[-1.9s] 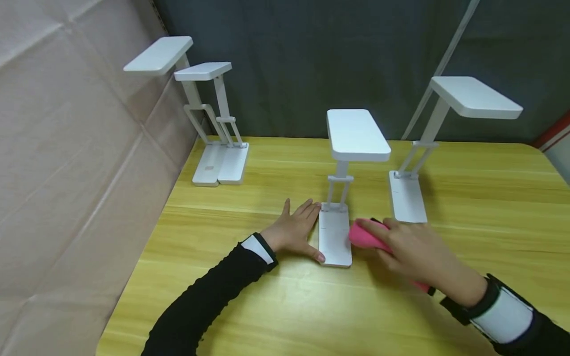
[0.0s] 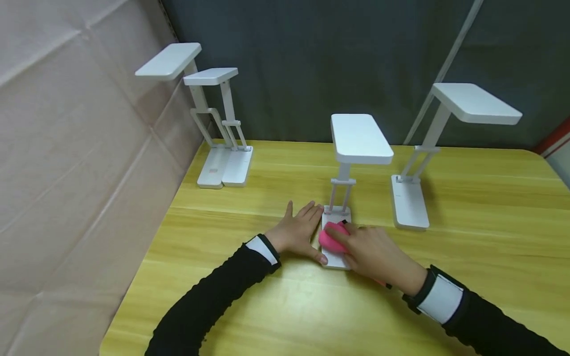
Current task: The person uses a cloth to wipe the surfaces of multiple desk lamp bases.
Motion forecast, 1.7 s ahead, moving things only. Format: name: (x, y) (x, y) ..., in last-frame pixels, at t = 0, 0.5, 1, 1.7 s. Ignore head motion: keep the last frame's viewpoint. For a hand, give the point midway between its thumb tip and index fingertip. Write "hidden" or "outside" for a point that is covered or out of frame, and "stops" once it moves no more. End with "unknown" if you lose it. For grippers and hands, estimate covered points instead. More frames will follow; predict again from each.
pink cleaning tool with black trim: (338, 242) (349, 268) (350, 286) hidden
right hand: (338, 242) (345, 268) (345, 283) unknown

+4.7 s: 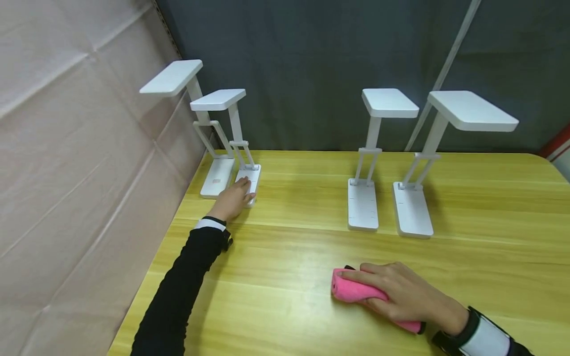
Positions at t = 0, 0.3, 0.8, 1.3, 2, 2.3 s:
white folding desk lamp: (239, 141) (245, 147) (268, 164) (297, 185) (325, 203) hidden
left hand: (254, 188) (260, 197) (280, 219) (304, 246) (335, 268) unknown
right hand: (356, 289) (359, 288) (364, 287) (365, 285) (367, 284) unknown

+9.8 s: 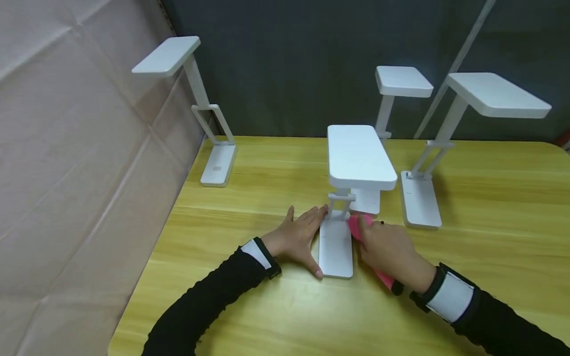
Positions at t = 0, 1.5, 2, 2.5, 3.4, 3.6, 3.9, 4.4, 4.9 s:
pink cleaning tool with black trim: (360, 231) (337, 295) (361, 297) (331, 294) (380, 258) (367, 234) (360, 239) (365, 277) (368, 305)
right hand: (367, 236) (336, 294) (361, 295) (330, 293) (378, 255) (373, 235) (366, 242) (369, 278) (362, 302)

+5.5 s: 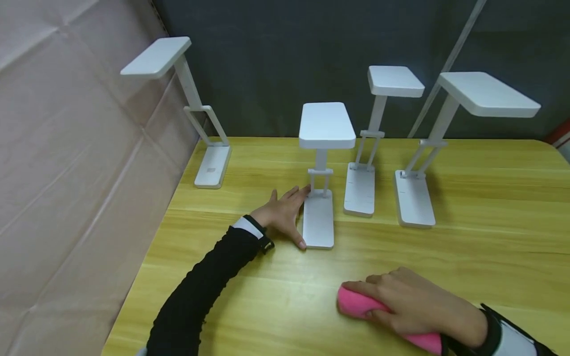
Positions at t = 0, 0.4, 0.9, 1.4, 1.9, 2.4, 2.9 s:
pink cleaning tool with black trim: (367, 307) (369, 311) (374, 310) (379, 317) (381, 316) (379, 316) hidden
white folding desk lamp: (321, 170) (322, 153) (325, 138) stops
left hand: (312, 214) (314, 198) (317, 184) (290, 176) (210, 170) (211, 177) unknown
right hand: (358, 304) (359, 307) (364, 307) (367, 311) stops

